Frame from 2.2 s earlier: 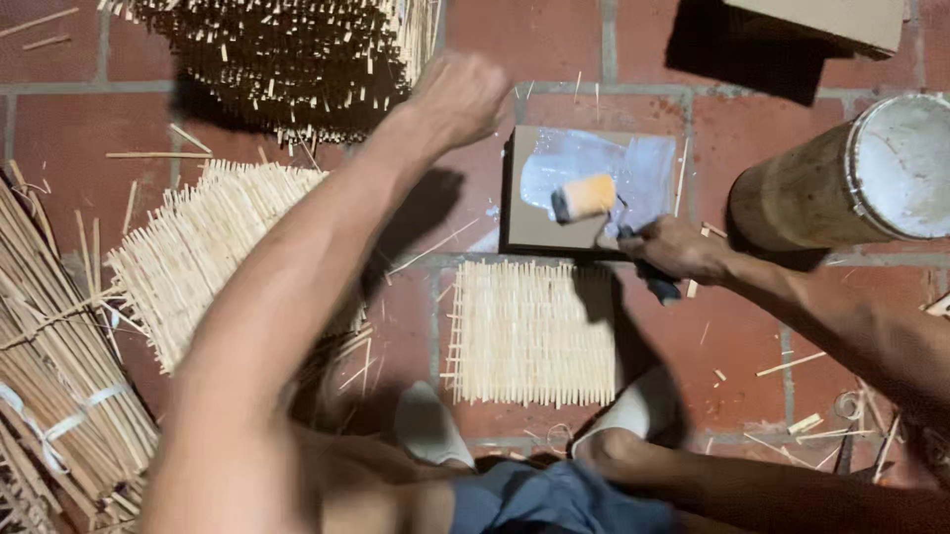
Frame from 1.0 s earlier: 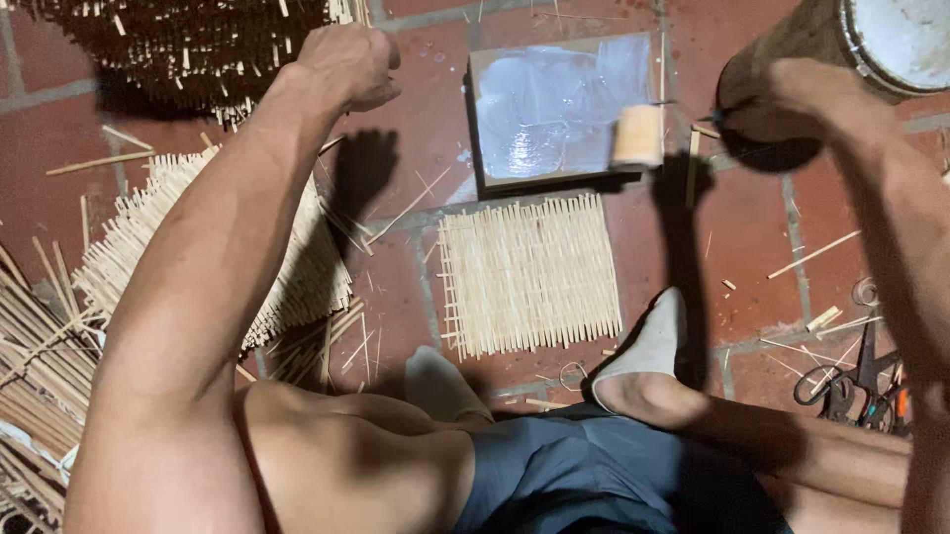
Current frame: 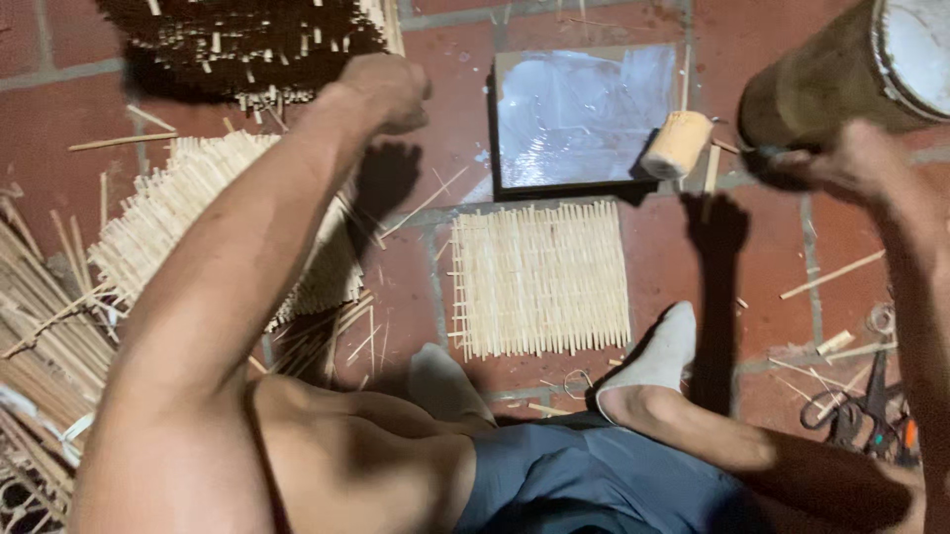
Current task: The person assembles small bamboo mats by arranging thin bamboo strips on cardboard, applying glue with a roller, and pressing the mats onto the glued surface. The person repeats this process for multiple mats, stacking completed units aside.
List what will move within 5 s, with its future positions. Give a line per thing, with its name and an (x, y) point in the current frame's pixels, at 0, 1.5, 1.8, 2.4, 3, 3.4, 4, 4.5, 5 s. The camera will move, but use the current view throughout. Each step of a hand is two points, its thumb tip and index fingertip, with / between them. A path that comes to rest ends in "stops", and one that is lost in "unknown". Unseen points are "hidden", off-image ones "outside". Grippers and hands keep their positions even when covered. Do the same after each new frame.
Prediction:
glue roller with dark handle: (678, 144) (704, 45) (674, 70) outside (945, 74) (937, 91) stops
rectangular cardboard sheet: (585, 117) (585, 117) (585, 117) (585, 117) (585, 117) (581, 117) (587, 91) (566, 224) (533, 282)
left hand: (417, 117)/(413, 104) (416, 153)/(415, 149) (478, 108)/(485, 131) (470, 94)/(487, 109) (475, 87)/(485, 121) (485, 78)/(494, 116) (475, 34)/(480, 63) (407, 203)/(417, 213) (444, 296)/(443, 285)
right hand: (779, 157)/(815, 147) (791, 25)/(828, 20) (701, 151)/(700, 166) (937, 184)/(925, 194) unknown

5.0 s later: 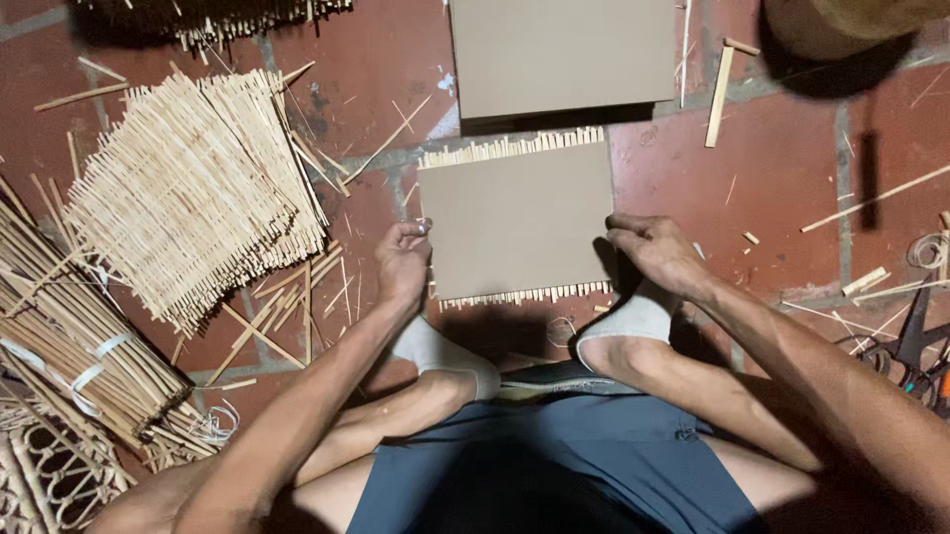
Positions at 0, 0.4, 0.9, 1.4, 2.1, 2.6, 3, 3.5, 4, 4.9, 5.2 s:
rectangular cardboard sheet: (518, 221) (523, 220) (528, 213) (524, 212) (530, 212) (502, 203) (641, 257) hidden hidden hidden hidden
woven bamboo mat: (517, 218) (517, 218) (517, 218) (517, 218) (517, 218) (504, 192) (512, 136) (509, 109) (534, 109) (534, 106) (544, 102)
left hand: (429, 241)/(427, 229) (439, 243)/(435, 233) (439, 236)/(440, 224) (440, 216)/(434, 219) (482, 256)/(491, 228) (464, 220)/(468, 210) (442, 167)/(471, 160) (442, 125)/(471, 125) (434, 123)/(438, 110) (435, 121)/(432, 117) (441, 113)/(442, 111)
right hand: (617, 235)/(615, 220) (617, 240)/(616, 218) (624, 233)/(622, 210) (624, 228)/(620, 206) (620, 203)/(626, 199) (584, 208)/(588, 201) (648, 169)/(640, 160) (643, 162)/(649, 129) (637, 133)/(646, 121) (637, 161)/(641, 155) (652, 149)/(652, 147)

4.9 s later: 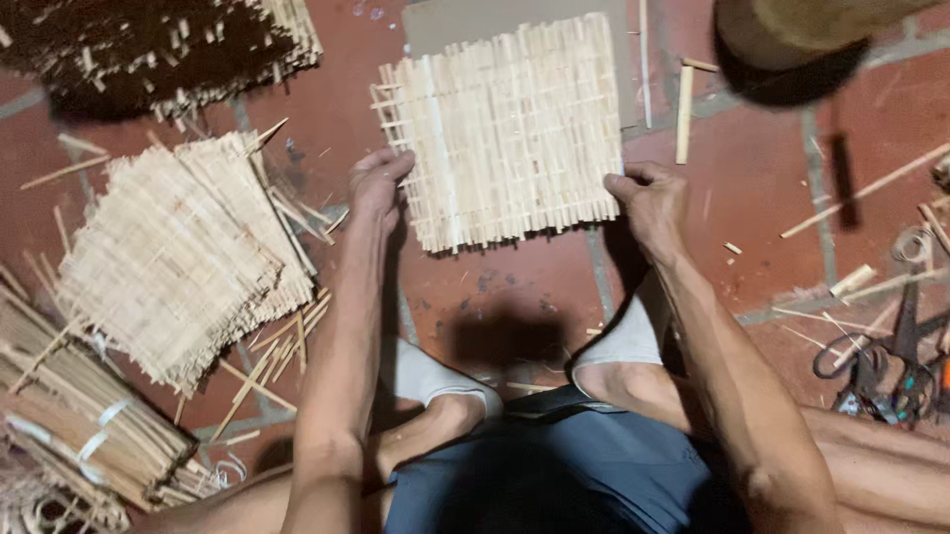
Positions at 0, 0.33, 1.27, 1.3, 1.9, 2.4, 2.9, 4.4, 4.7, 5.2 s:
woven bamboo mat: (505, 133) (511, 129) (509, 124) (508, 121) outside outside outside hidden hidden hidden
woven bamboo mat: (166, 267) (166, 267) (166, 267) (166, 267) (166, 267) (166, 267) (166, 267) (166, 267) (166, 267) (148, 240)
left hand: (411, 157)/(407, 153) (416, 149)/(416, 147) (415, 152)/(415, 148) (412, 149)/(412, 146) outside outside outside unknown
right hand: (610, 178)/(613, 171) (622, 165)/(624, 162) (641, 120)/(635, 124) (639, 119)/(635, 121) outside outside outside outside (541, 143)/(543, 131) (447, 222)/(446, 208)

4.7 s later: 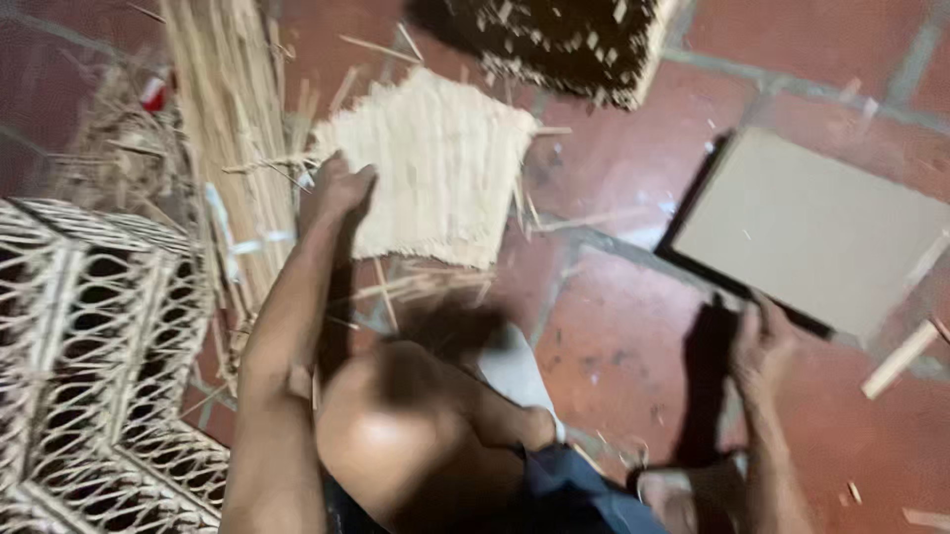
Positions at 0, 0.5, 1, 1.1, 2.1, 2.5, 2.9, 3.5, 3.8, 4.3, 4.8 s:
woven bamboo mat: (416, 166) (410, 164) (409, 161) (408, 161) (384, 158) (335, 151) (240, 99) (856, 50) (755, 184) (872, 229) (785, 230)
left hand: (374, 164)/(346, 147) (372, 191)/(352, 189) (377, 190)/(361, 186) (373, 190)/(363, 187) (390, 162)/(378, 166) (327, 144)/(334, 141) outside outside (781, 103)/(779, 84) (821, 138)/(857, 100) (652, 210)/(644, 204)
right hand: (747, 304)/(751, 293) (614, 302)/(618, 288) (460, 208)/(469, 189) (459, 210)/(466, 189) (418, 211)/(412, 185) (408, 239)/(403, 205) (432, 139)/(425, 86) outside outside (929, 323)/(941, 313) (869, 318)/(884, 309)

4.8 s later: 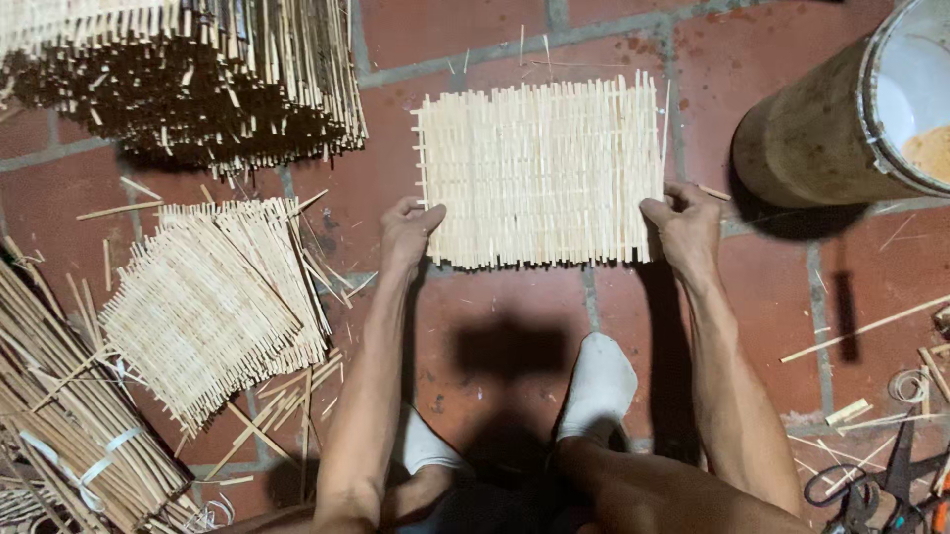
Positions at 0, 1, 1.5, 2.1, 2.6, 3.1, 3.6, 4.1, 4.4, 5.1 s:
woven bamboo mat: (539, 174) (533, 149) (534, 160) (530, 166) (536, 157) (542, 164) (547, 163) (553, 165) stops
short flat bamboo stick: (689, 240) (701, 230) (707, 236) (626, 264) (613, 269) (590, 276) (573, 281) (572, 274) (552, 278) (534, 277)
left hand: (443, 210)/(438, 206) (584, 191)/(583, 139) (582, 223)/(591, 174) (624, 196)/(640, 159) (616, 183)/(633, 145) (588, 198)/(596, 151) (576, 194)/(576, 140) (568, 203)/(572, 151) (570, 201)/(577, 153) (574, 203)/(584, 154)
right hand: (649, 205)/(660, 189) (705, 262)/(720, 252) (697, 259)/(711, 258) (625, 293)/(631, 292) (619, 306)/(622, 299) (589, 294)/(594, 289) (579, 304)/(582, 300) (578, 294)/(579, 289) (561, 305)/(563, 299) (546, 302)/(547, 295)

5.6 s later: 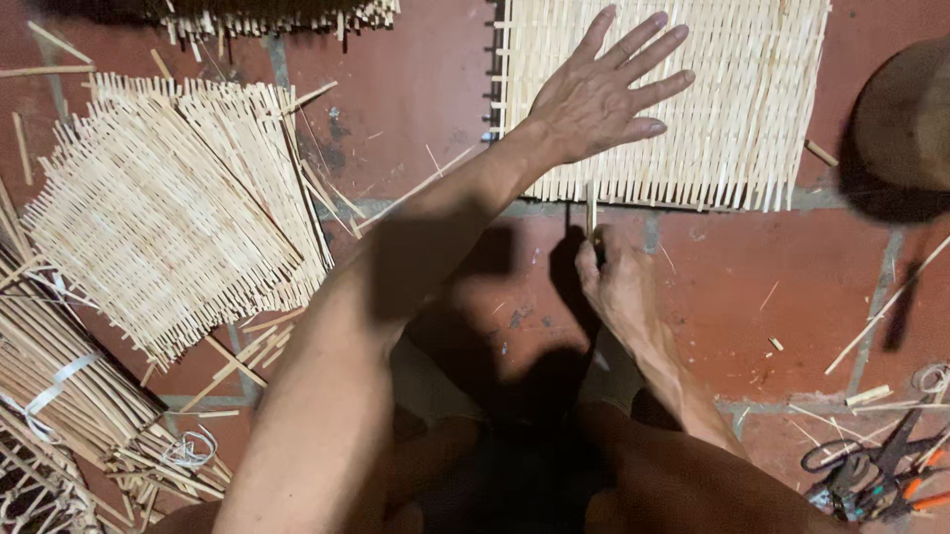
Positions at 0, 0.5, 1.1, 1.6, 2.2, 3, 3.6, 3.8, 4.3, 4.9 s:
woven bamboo mat: (658, 88) (661, 85) (658, 87) (617, 95) (608, 109) (604, 101) (603, 131) stops
short flat bamboo stick: (591, 215) (572, 215) (562, 216) (622, 237) (617, 240) (644, 236) (820, 33) outside outside outside
left hand: (665, 135)/(694, 76) (668, 136)/(695, 78) (659, 140)/(692, 77) (655, 153)/(690, 88) (649, 154)/(682, 105) (684, 163)/(724, 109) (681, 222)/(707, 126) (686, 212)/(698, 126) (687, 212)/(701, 129) (692, 205)/(706, 123)
right hand: (591, 245)/(594, 243) (575, 250)/(574, 247) (562, 247)/(569, 247) (619, 261)/(621, 257) (613, 265)/(613, 266) (639, 266)/(640, 272) (823, 37)/(810, 45) outside outside outside

